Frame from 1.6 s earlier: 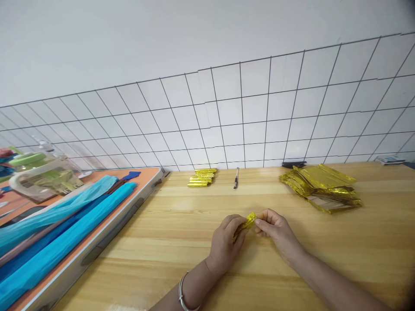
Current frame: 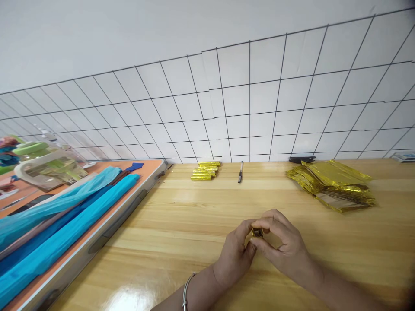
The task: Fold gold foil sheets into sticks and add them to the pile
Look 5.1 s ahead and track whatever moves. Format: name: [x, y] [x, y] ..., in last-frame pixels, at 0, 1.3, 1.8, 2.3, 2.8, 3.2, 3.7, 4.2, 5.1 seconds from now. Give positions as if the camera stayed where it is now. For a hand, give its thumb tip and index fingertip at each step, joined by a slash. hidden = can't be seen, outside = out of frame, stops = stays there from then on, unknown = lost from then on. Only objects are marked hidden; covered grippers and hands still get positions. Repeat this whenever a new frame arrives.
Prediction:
gold foil stick: [257, 232] [253, 227] [251, 226] [253, 224] [255, 226] [255, 226] [257, 224] [256, 214] [250, 214]
left hand: [256, 240]/[262, 229] [256, 235]/[253, 229] [257, 238]/[246, 231] [258, 235]/[260, 225] [260, 238]/[262, 227] [261, 238]/[264, 225] [259, 237]/[259, 230] [245, 222]/[242, 206] [238, 220]/[237, 213]
right hand: [258, 237]/[253, 229] [263, 232]/[255, 229] [262, 232]/[255, 231] [262, 229]/[258, 227] [258, 234]/[255, 223] [257, 233]/[257, 226] [258, 231]/[257, 224] [265, 219]/[263, 210] [265, 218]/[261, 214]

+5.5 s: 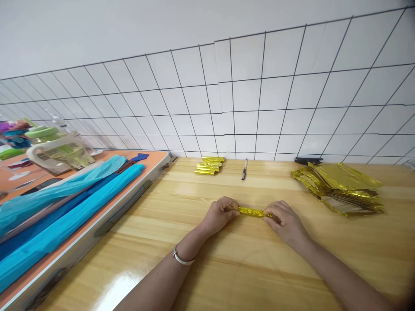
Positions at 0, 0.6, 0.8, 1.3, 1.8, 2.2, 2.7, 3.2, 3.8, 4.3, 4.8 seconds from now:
gold foil stick: [252, 213] [253, 215] [254, 210] [253, 217] [254, 212] [251, 208] [252, 213] [252, 214] [246, 218] [249, 224] [249, 214]
left hand: [239, 213]/[237, 211] [243, 215]/[247, 208] [241, 211]/[245, 208] [244, 222]/[243, 215] [240, 214]/[246, 209] [240, 213]/[243, 217] [242, 218]/[244, 219] [242, 217]/[243, 214] [259, 229]/[253, 215] [262, 231]/[259, 227] [238, 216]/[239, 210]
right hand: [268, 217]/[266, 218] [267, 219]/[261, 213] [267, 218]/[261, 210] [265, 224]/[262, 220] [268, 217]/[263, 212] [270, 217]/[259, 208] [269, 216]/[261, 213] [268, 217]/[261, 211] [257, 233]/[252, 228] [253, 232]/[252, 231] [265, 222]/[260, 207]

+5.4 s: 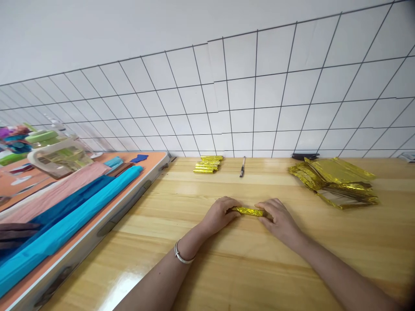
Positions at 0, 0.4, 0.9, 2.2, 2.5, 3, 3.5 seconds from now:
gold foil stick: [248, 211] [247, 208] [210, 177] [212, 169] stops
left hand: [240, 214]/[243, 207] [240, 213]/[243, 204] [204, 183]/[205, 179] [205, 172]/[204, 169] stops

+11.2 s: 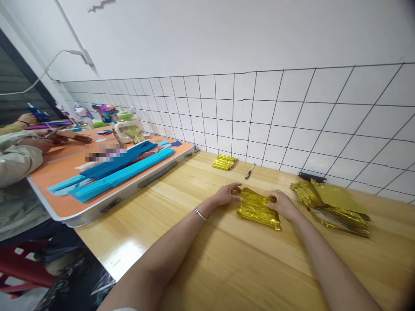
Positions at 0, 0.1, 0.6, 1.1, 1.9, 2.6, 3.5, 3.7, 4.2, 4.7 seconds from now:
gold foil sheet: [258, 208] [259, 208] [246, 195] [243, 204] [244, 208] [243, 205] [241, 200] stops
left hand: [242, 201]/[243, 185] [243, 201]/[244, 189] [229, 199]/[235, 199] [229, 211]/[230, 212] [234, 201]/[230, 201] [233, 197]/[229, 194] [231, 188]/[228, 193] [228, 186]/[225, 193] stops
right hand: [269, 204]/[268, 200] [269, 202]/[268, 199] [261, 209]/[254, 206] [254, 213]/[252, 216] [256, 208]/[258, 207] [254, 206]/[256, 205] [256, 198]/[257, 194] [254, 200]/[256, 194] [253, 199]/[257, 202] [259, 195]/[260, 204]

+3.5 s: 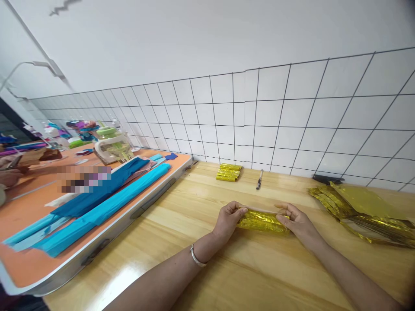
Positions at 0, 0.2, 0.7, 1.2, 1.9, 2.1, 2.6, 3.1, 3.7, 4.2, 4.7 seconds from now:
left hand: [248, 209]/[244, 214] [245, 207]/[241, 214] [241, 205]/[240, 213] [241, 205]/[240, 213] [248, 215]/[246, 213] [253, 226]/[252, 226] [261, 238]/[263, 218] [261, 245]/[264, 224] [256, 245]/[259, 221] [257, 222]/[259, 206] [269, 239]/[268, 217]
right hand: [280, 216]/[276, 209] [277, 219]/[275, 209] [277, 218]/[280, 220] [282, 212]/[285, 223] [278, 220]/[281, 222] [278, 220]/[281, 221] [280, 221]/[278, 213] [265, 221]/[263, 210] [256, 232]/[263, 214] [257, 234]/[263, 214] [264, 236]/[267, 215]

